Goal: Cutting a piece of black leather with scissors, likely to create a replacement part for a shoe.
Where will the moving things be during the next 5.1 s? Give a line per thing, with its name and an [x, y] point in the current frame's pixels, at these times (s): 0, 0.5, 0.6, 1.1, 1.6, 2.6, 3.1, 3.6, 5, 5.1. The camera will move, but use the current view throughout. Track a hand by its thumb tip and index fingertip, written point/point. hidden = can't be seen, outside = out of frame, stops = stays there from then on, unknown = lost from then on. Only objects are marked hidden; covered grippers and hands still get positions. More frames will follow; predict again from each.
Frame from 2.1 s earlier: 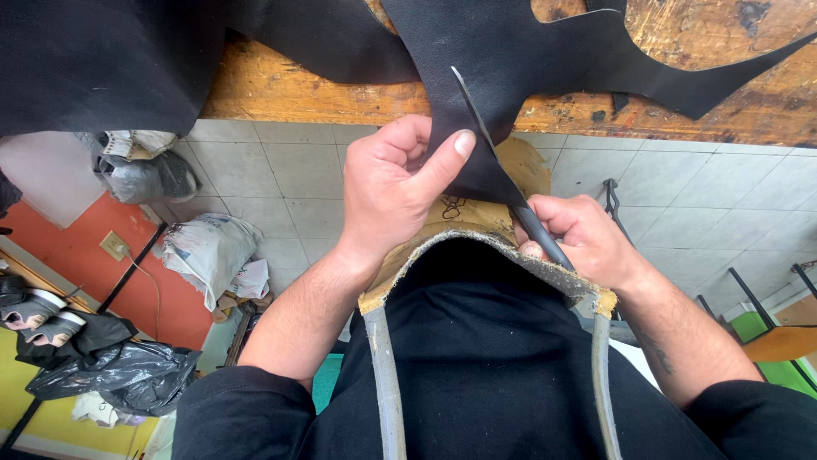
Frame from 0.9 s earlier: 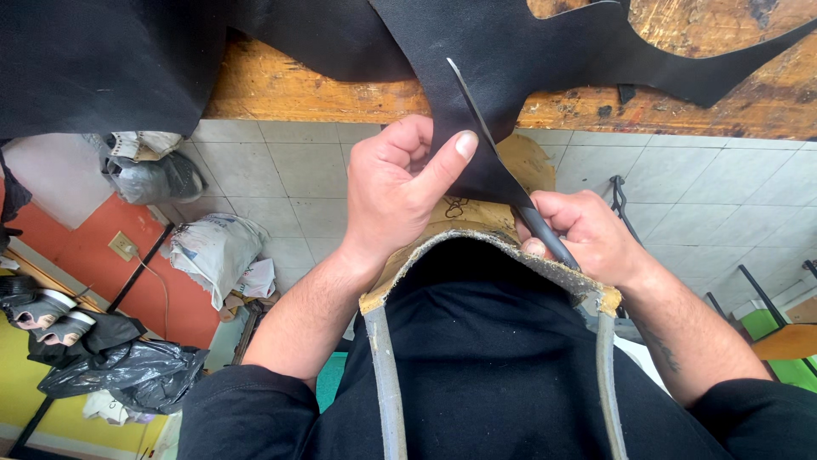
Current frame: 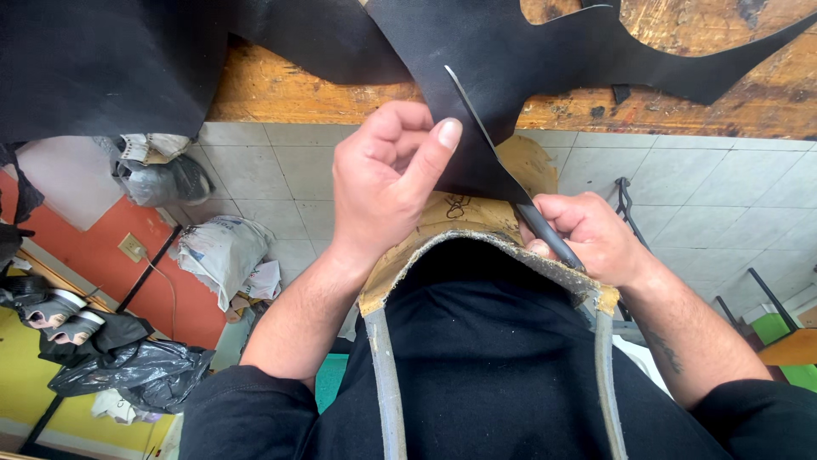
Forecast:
black-handled scissors: [509, 175] [512, 176] [512, 175] [511, 172] [517, 168] [512, 170] [512, 167] [511, 168] [527, 177] [522, 174]
irregular black leather piece: [500, 69] [502, 71] [504, 71] [503, 73] [505, 73] [504, 75] [503, 76] [502, 78] [502, 92] [502, 90]
left hand: [441, 129]/[441, 127] [449, 128]/[445, 145] [449, 128]/[444, 147] [453, 130]/[448, 148] [458, 134]/[450, 152] [455, 135]/[448, 150] [455, 137]/[450, 152] [457, 138]/[449, 156] [459, 152]/[443, 165] [460, 152]/[442, 172]
right hand: [519, 247]/[528, 249] [525, 249]/[528, 248] [526, 247]/[526, 246] [527, 246]/[525, 247] [536, 248]/[534, 253] [529, 245]/[532, 248] [526, 246]/[527, 248] [527, 248]/[527, 246] [539, 248]/[547, 241] [534, 244]/[545, 242]

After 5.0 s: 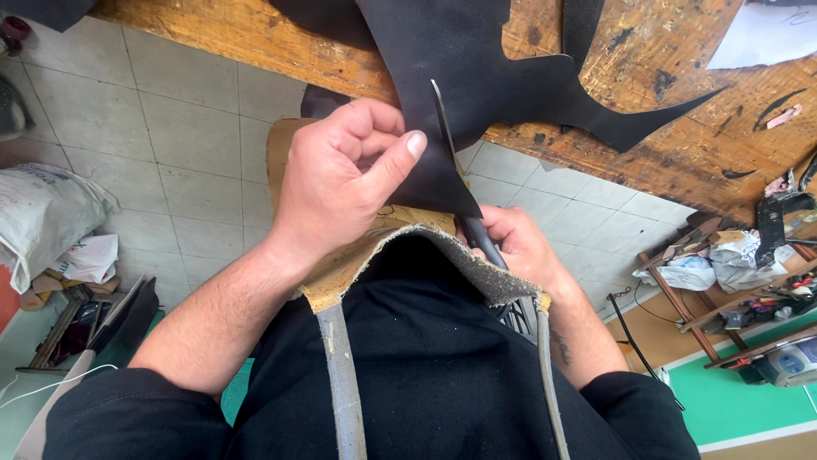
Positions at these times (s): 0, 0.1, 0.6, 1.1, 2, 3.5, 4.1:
left hand: [419, 139]/[398, 150] [420, 140]/[395, 156] [429, 134]/[404, 157] [429, 135]/[411, 154] [429, 137]/[401, 154] [431, 126]/[412, 140] [439, 127]/[415, 147]

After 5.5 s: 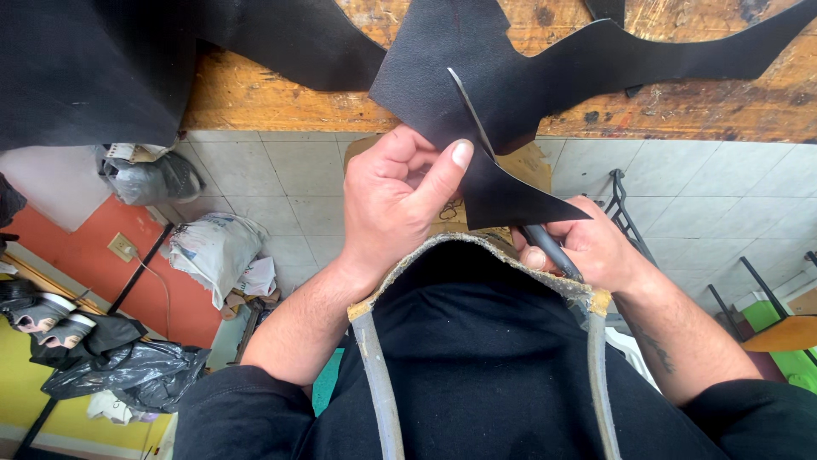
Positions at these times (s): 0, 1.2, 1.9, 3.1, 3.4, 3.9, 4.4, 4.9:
irregular black leather piece: [495, 95] [495, 98] [496, 98] [507, 99] [511, 108] [510, 113] [503, 105] [502, 103]
left hand: [463, 150]/[445, 173] [468, 153]/[451, 176] [468, 154]/[454, 175] [487, 181]/[463, 176] [456, 165]/[455, 155] [463, 149]/[458, 147] [463, 143]/[457, 136] [462, 145]/[457, 138]
right hand: [518, 252]/[530, 258] [514, 253]/[523, 257] [510, 250]/[517, 259] [522, 255]/[511, 257] [529, 259]/[518, 263] [517, 259]/[513, 260] [514, 253]/[505, 248] [511, 251]/[497, 245]

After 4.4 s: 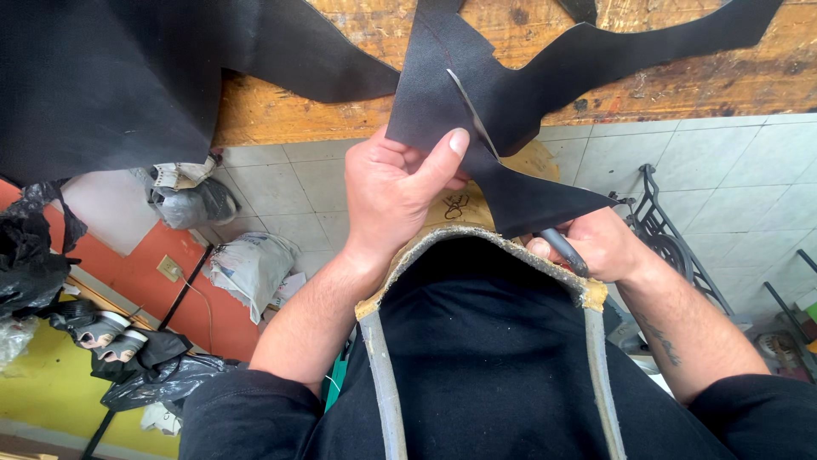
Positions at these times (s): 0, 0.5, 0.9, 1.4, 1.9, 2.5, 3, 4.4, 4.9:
left hand: [460, 141]/[455, 136] [460, 143]/[456, 137] [458, 147]/[455, 141] [458, 148]/[454, 143] [456, 150]/[454, 145] [459, 156]/[456, 151] [460, 158]/[458, 157] [442, 132]/[444, 123] [454, 128]/[453, 124]
right hand: [523, 245]/[514, 241] [519, 242]/[506, 238] [519, 241]/[507, 239] [513, 243]/[498, 240] [511, 244]/[496, 242] [504, 242]/[491, 242] [506, 245]/[494, 245] [516, 246]/[506, 249] [515, 242]/[505, 243]

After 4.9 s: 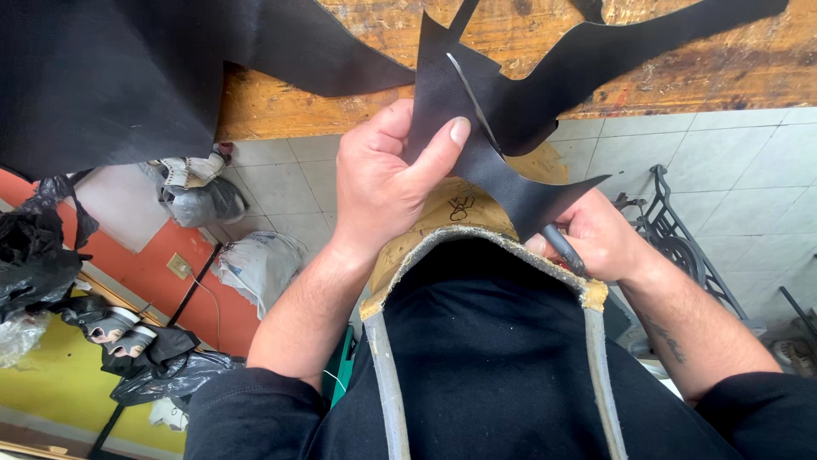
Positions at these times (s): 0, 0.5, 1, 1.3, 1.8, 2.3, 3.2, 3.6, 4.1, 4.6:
left hand: [454, 122]/[454, 118] [461, 126]/[460, 105] [454, 118]/[455, 108] [457, 118]/[458, 108] [456, 120]/[456, 110] [454, 121]/[455, 112] [456, 124]/[457, 112] [452, 117]/[458, 108] [467, 147]/[444, 118] [452, 116]/[453, 110]
right hand: [518, 239]/[508, 240] [515, 240]/[502, 237] [508, 241]/[496, 235] [508, 242]/[495, 233] [507, 245]/[493, 234] [508, 242]/[499, 235] [504, 238]/[495, 234] [507, 237]/[500, 233] [513, 230]/[520, 223] [512, 238]/[538, 238]

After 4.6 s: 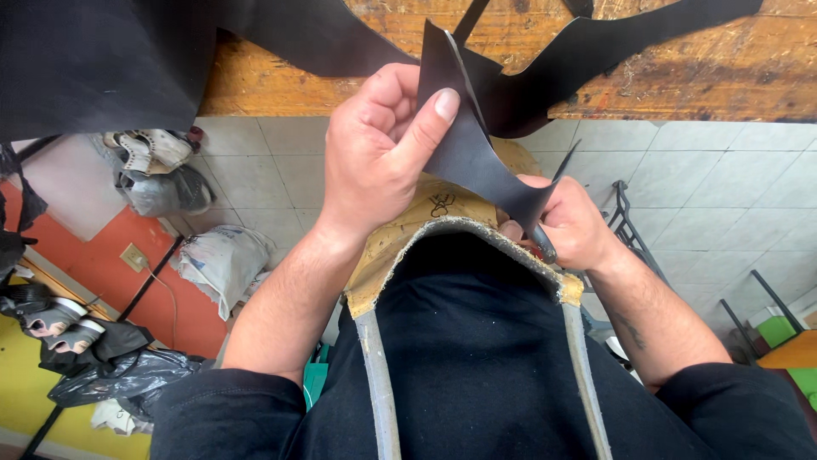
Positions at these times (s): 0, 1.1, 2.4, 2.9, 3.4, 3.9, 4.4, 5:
left hand: [451, 98]/[450, 94] [444, 101]/[439, 101] [445, 110]/[437, 116] [440, 104]/[428, 128] [444, 102]/[436, 122] [440, 103]/[436, 120] [433, 96]/[434, 116] [441, 105]/[432, 130]
right hand: [495, 230]/[520, 232] [499, 222]/[498, 213] [503, 228]/[505, 218] [508, 229]/[509, 219] [508, 227]/[503, 221] [506, 225]/[498, 216] [513, 219]/[531, 220] [507, 217]/[522, 221]

